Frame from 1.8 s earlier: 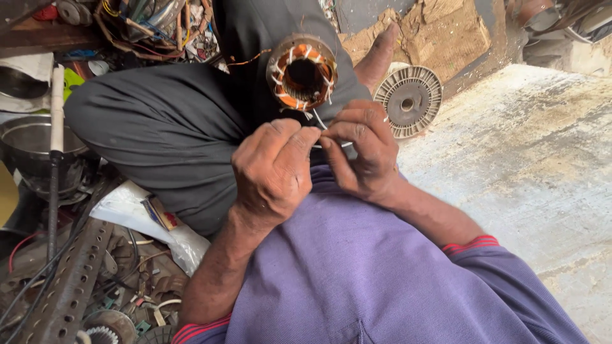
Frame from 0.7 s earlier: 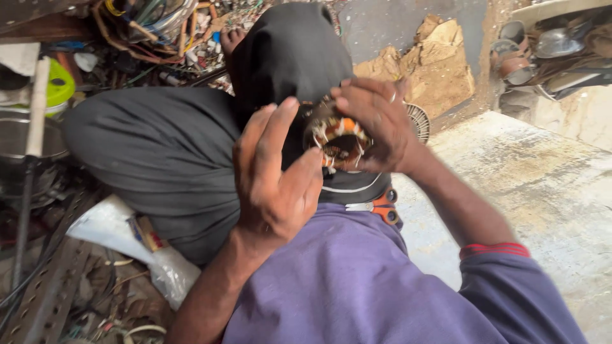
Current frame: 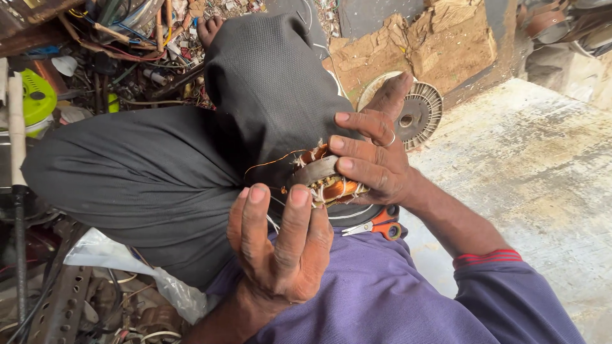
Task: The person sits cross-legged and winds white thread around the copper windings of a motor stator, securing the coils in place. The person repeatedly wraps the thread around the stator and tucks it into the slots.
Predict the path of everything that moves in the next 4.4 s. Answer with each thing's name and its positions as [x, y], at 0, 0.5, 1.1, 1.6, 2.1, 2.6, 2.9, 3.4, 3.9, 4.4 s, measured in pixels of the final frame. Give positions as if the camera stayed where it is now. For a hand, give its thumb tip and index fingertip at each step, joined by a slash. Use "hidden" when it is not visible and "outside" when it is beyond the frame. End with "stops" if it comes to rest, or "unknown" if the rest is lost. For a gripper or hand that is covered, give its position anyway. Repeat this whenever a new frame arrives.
motor stator with copper windings: [327, 175] [332, 175] [329, 178] [326, 179] [322, 179] [327, 176] [327, 173] [328, 170] [337, 189] [326, 210]
white binding thread: [344, 216] [344, 216] [344, 216] [271, 201] [284, 205] [265, 194] [265, 194] [265, 194] [337, 214] [337, 254]
left hand: [314, 204]/[312, 204] [325, 199]/[316, 205] [335, 236]/[334, 225] [351, 231]/[349, 218] [326, 241]/[330, 229] [326, 191]/[322, 183] [324, 183]/[319, 172] [326, 192]/[311, 192] [332, 190]/[318, 197] [322, 263]/[302, 262]
right hand: [324, 189]/[339, 161] [325, 188]/[337, 161] [324, 189]/[335, 157] [325, 188]/[333, 160] [329, 189]/[336, 164] [325, 184]/[337, 156] [325, 191]/[335, 156] [324, 208]/[363, 144] [341, 194]/[359, 190] [428, 243]/[424, 233]

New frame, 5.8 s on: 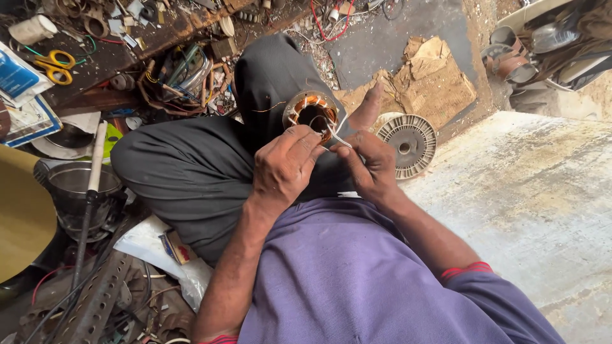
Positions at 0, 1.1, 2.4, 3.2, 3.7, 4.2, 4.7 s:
motor stator with copper windings: [312, 117] [309, 118] [324, 137] [319, 124] [312, 121] [311, 125] [315, 119]
white binding thread: [337, 137] [343, 144] [333, 158] [328, 144] [320, 143] [316, 148] [322, 143]
left hand: [322, 147]/[318, 132] [319, 149]/[317, 139] [307, 161]/[307, 152] [320, 165]/[316, 138] [323, 152]/[316, 139] [312, 156]/[308, 144] [315, 146]/[312, 145]
right hand: [341, 146]/[335, 148] [381, 160]/[384, 157] [348, 144]/[347, 154] [335, 148]/[325, 143] [329, 142]/[331, 146] [327, 144]/[335, 147] [331, 139]/[331, 141]

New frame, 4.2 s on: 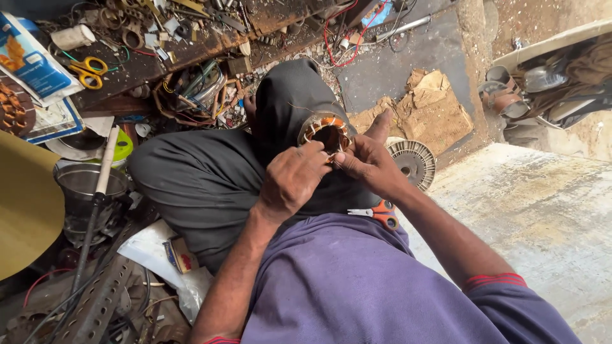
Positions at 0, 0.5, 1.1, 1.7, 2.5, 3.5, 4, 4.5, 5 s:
motor stator with copper windings: [326, 137] [329, 132] [330, 130] [336, 128] [337, 125] [331, 139] [328, 142] [333, 146] [325, 150]
white binding thread: [331, 159] [335, 154] [336, 150] [344, 146] [351, 142] [328, 158] [320, 162] [313, 166] [305, 170]
left hand: [326, 167]/[323, 154] [329, 157]/[327, 155] [327, 153]/[331, 153] [334, 155]/[336, 147] [344, 147]/[343, 136] [321, 151]/[303, 130] [315, 148]/[306, 120] [328, 146]/[321, 125] [319, 144]/[319, 113]
right hand: [337, 157]/[345, 160] [343, 152]/[341, 154] [333, 158]/[353, 161] [352, 163]/[360, 158] [349, 160]/[360, 155] [342, 153]/[342, 156] [342, 148]/[342, 150] [339, 142]/[347, 133] [335, 142]/[345, 128]

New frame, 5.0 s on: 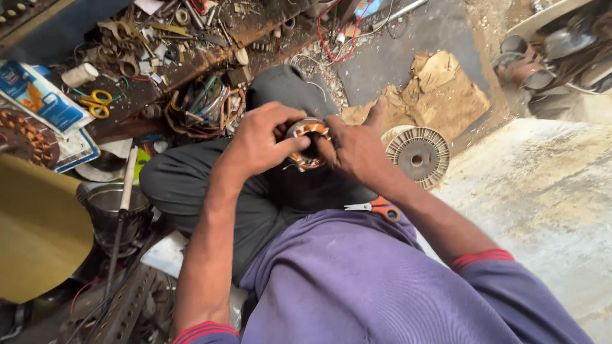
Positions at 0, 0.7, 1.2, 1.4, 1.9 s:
white binding thread: [292, 165] [298, 151] [294, 143] [291, 149] [292, 136]
left hand: [300, 138]/[296, 108] [302, 153]/[288, 143] [300, 149]/[293, 146] [302, 151]/[285, 144] [298, 141]/[288, 138]

